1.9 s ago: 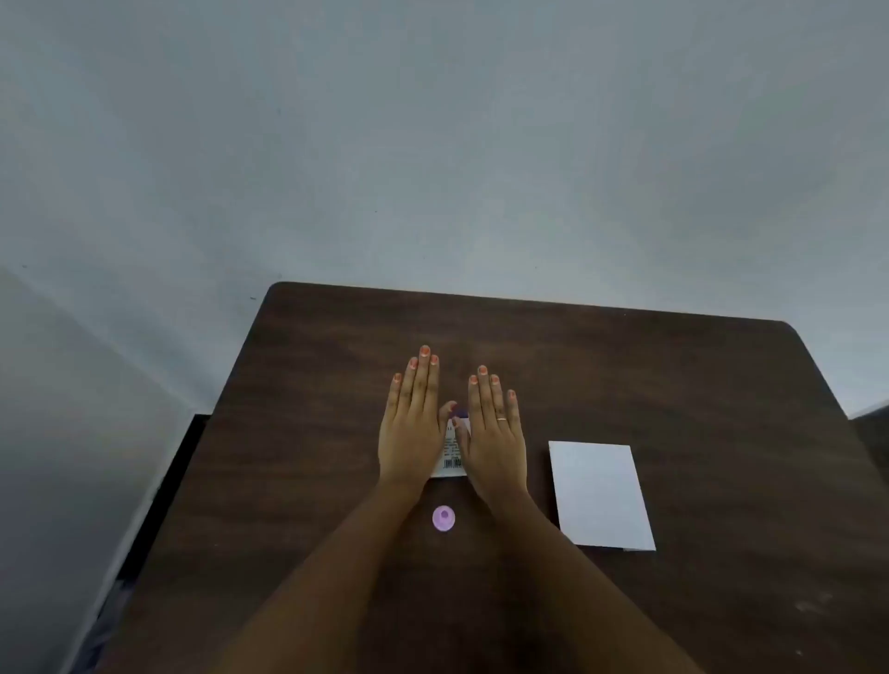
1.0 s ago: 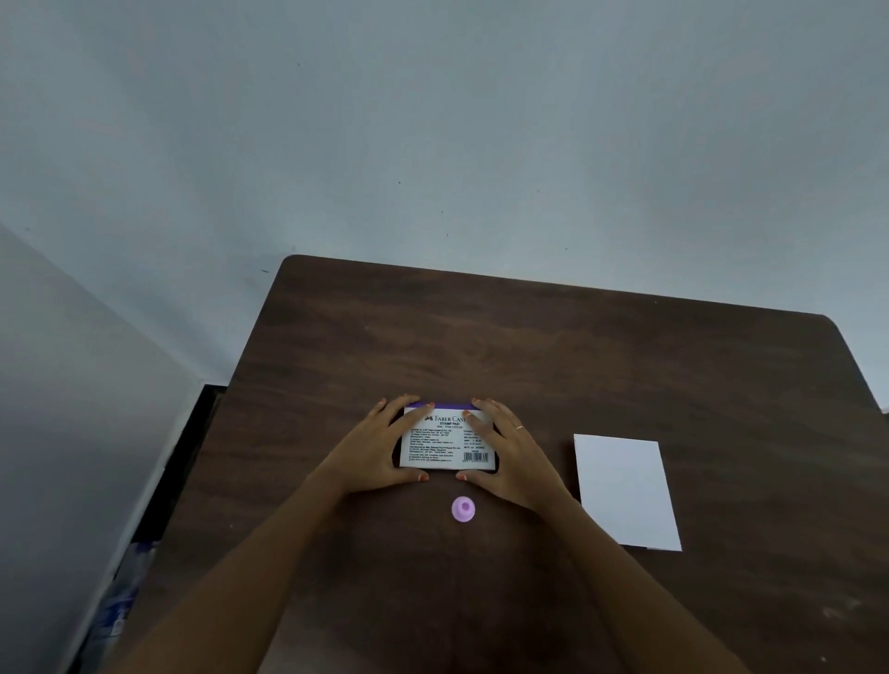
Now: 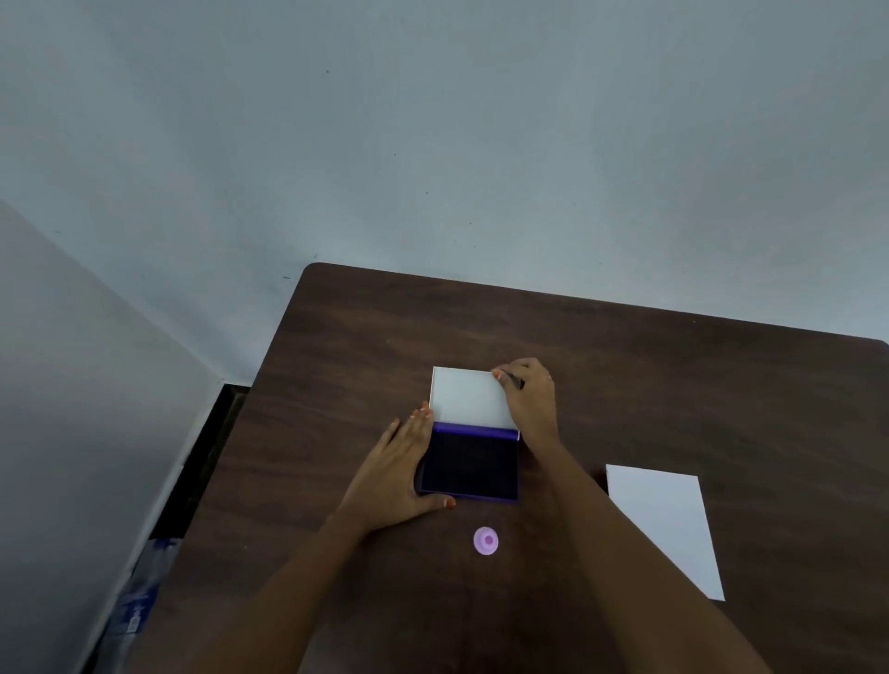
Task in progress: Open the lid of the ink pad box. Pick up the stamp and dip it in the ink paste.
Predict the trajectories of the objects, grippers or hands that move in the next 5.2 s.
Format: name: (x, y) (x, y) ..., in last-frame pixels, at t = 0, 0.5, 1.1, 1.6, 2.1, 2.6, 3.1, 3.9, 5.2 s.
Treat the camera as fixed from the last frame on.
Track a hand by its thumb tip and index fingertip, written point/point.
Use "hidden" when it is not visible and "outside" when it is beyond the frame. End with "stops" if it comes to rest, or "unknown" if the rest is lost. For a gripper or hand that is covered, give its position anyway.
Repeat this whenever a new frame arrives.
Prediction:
small pink stamp: (486, 541) (486, 541) (486, 539) (496, 530) (526, 522) (552, 510) (486, 465) (444, 446) (575, 466)
yellow smiley stamp cap: hidden hidden hidden (480, 542) (492, 538) (487, 562) stops
left hand: (457, 498)/(431, 406) (459, 502)/(427, 403) (446, 547)/(449, 510) (494, 551)/(494, 526) (500, 545)/(493, 534) (494, 572)/(489, 549) (434, 501)/(428, 473) (446, 489)/(423, 427) (492, 484)/(494, 445)
right hand: (500, 373)/(497, 370) (514, 381)/(516, 365) (468, 543)/(480, 509) (485, 534)/(493, 516) (537, 528)/(525, 513) (553, 519)/(547, 505) (486, 466)/(488, 455) (442, 442)/(446, 435) (581, 472)/(574, 460)

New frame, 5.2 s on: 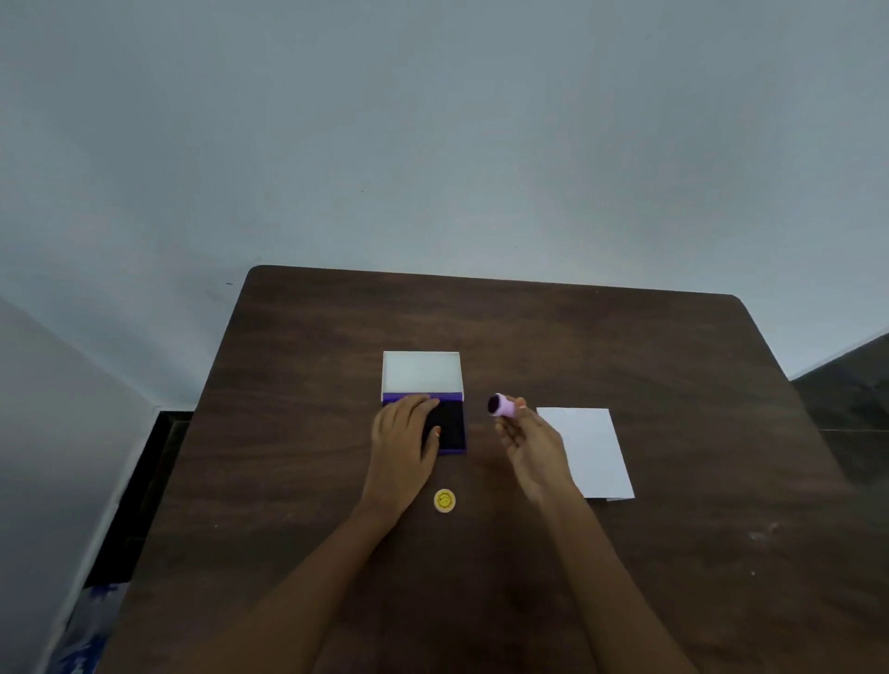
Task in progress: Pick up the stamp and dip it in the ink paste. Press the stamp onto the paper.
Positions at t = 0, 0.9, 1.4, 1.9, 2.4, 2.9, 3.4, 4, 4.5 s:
small pink stamp: (501, 406) (638, 413) (607, 417) (595, 420) (593, 421) (595, 420) (591, 421) (677, 419) (671, 439)
left hand: (435, 430)/(433, 397) (598, 479)/(562, 408) (606, 490)/(574, 420) (607, 493)/(569, 422) (608, 489)/(571, 418) (608, 489)/(570, 419) (611, 490)/(571, 420) (607, 489)/(571, 416) (603, 486)/(573, 411)
right hand: (506, 407)/(500, 400) (639, 413)/(640, 407) (615, 409)/(616, 406) (594, 412)/(597, 408) (585, 417)/(595, 420) (589, 419)/(600, 416) (588, 415)/(593, 417) (687, 420)/(682, 417) (682, 441)/(679, 439)

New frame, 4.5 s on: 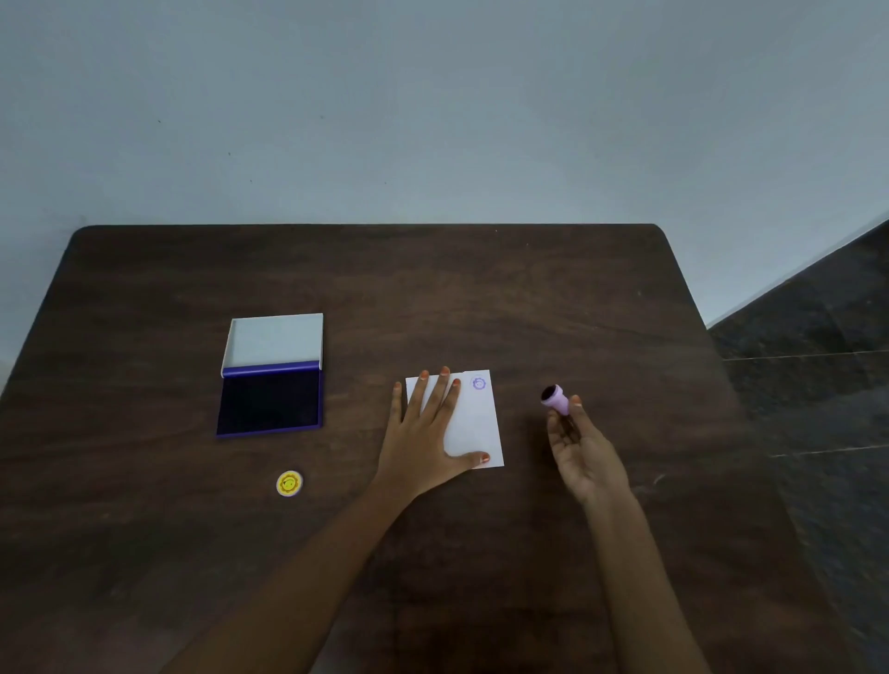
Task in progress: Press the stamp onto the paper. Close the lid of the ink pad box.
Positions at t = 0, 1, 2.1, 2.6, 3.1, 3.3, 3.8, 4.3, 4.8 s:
small pink stamp: (556, 399) (339, 472) (312, 467) (303, 475) (310, 470) (306, 466) (289, 459) (290, 470) (290, 470)
left hand: (485, 453)/(456, 372) (309, 484)/(290, 431) (285, 472)/(302, 456) (290, 480)/(304, 459) (299, 477)/(304, 458) (296, 471)/(299, 454) (264, 457)/(272, 441) (197, 394)/(205, 378) (223, 350)/(225, 340)
right hand: (567, 400)/(562, 399) (351, 466)/(341, 466) (319, 465)/(323, 456) (305, 466)/(308, 460) (316, 463)/(320, 451) (312, 457)/(310, 452) (281, 451)/(289, 455) (346, 442)/(337, 415) (326, 331)/(332, 327)

